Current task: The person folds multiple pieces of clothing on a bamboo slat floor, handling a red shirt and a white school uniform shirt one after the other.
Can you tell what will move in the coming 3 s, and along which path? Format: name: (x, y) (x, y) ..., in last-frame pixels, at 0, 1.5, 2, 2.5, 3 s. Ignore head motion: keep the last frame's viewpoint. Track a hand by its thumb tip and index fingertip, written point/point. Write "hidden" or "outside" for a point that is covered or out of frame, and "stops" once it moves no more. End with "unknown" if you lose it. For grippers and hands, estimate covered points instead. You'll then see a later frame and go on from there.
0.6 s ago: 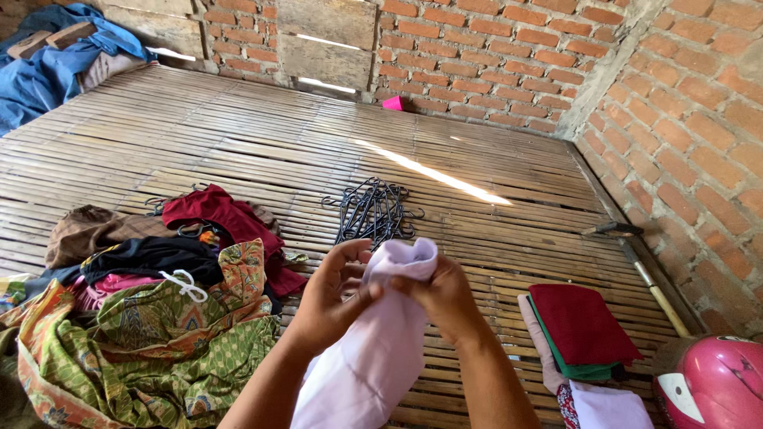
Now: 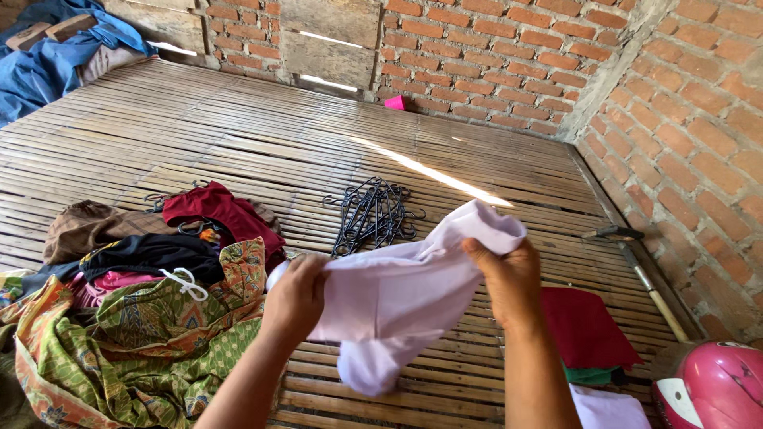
pale lilac high-neck shirt: (399, 296) (429, 288) (429, 305) (435, 335) (422, 287)
left hand: (326, 275)/(332, 264) (326, 275)/(327, 260) (302, 264)/(310, 265) (391, 359)/(400, 287) (333, 243)/(331, 237)
right hand: (469, 240)/(479, 217) (502, 243)/(510, 220) (481, 249)/(493, 224) (475, 277)/(479, 247) (500, 252)/(510, 224)

